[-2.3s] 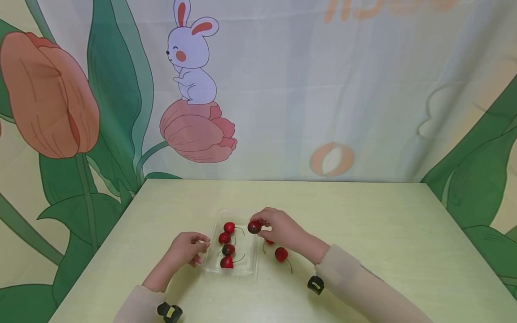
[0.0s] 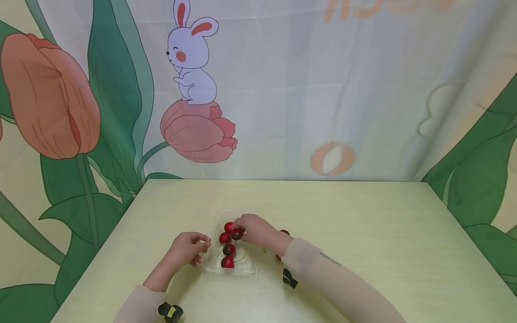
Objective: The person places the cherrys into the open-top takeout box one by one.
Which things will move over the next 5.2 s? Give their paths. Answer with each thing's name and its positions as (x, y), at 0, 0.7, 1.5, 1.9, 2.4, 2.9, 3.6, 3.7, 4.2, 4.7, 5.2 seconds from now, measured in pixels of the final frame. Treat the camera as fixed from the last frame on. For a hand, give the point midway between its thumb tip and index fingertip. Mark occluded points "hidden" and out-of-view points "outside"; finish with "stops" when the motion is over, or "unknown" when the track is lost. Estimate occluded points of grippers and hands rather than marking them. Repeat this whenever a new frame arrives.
right hand: (239, 229) (239, 231) (240, 235) (240, 235) (240, 235) (240, 236) (240, 232) (239, 231) (239, 224) (249, 221) (266, 226)

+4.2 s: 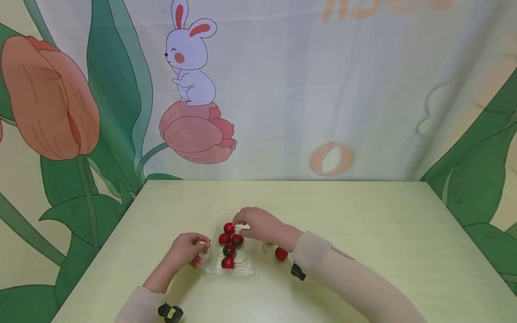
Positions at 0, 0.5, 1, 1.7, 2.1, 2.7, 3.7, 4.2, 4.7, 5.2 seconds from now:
red cherry: (281, 254) (281, 254) (281, 254) (281, 254) (281, 254) (281, 253) (281, 253) (282, 252) (281, 246) (280, 242)
right hand: (239, 224) (248, 221) (265, 226) (280, 241) (280, 244) (280, 247) (278, 248) (278, 246) (277, 243) (277, 237)

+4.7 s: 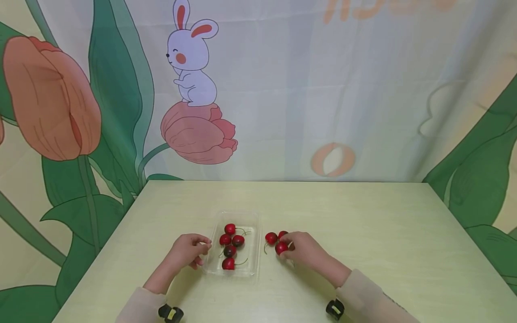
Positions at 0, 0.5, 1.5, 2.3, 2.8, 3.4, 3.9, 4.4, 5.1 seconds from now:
red cherry: (282, 248) (281, 243) (270, 234) (261, 224) (251, 222) (243, 221) (240, 224) stops
right hand: (278, 244) (278, 238) (270, 229) (261, 220) (252, 218) (245, 218) (241, 221) stops

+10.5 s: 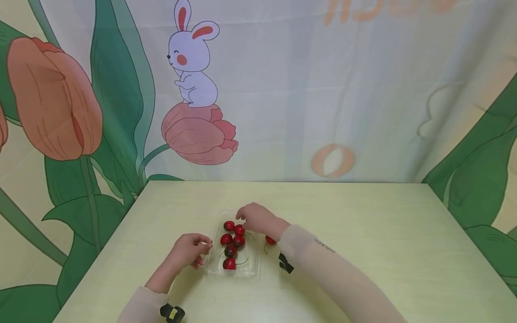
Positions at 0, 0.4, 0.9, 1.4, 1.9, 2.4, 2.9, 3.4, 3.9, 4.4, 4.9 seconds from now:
right hand: (242, 219) (241, 214) (244, 213) (256, 215) (270, 216) (279, 221) (281, 228) stops

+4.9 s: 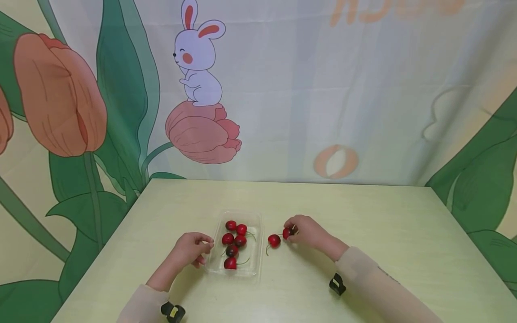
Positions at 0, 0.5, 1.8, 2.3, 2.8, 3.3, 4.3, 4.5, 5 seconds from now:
red cherry: (288, 232) (292, 229) (291, 222) (284, 218) (270, 219) (259, 224) (247, 238) stops
right hand: (284, 229) (287, 225) (287, 218) (281, 215) (269, 216) (259, 220) (248, 233) stops

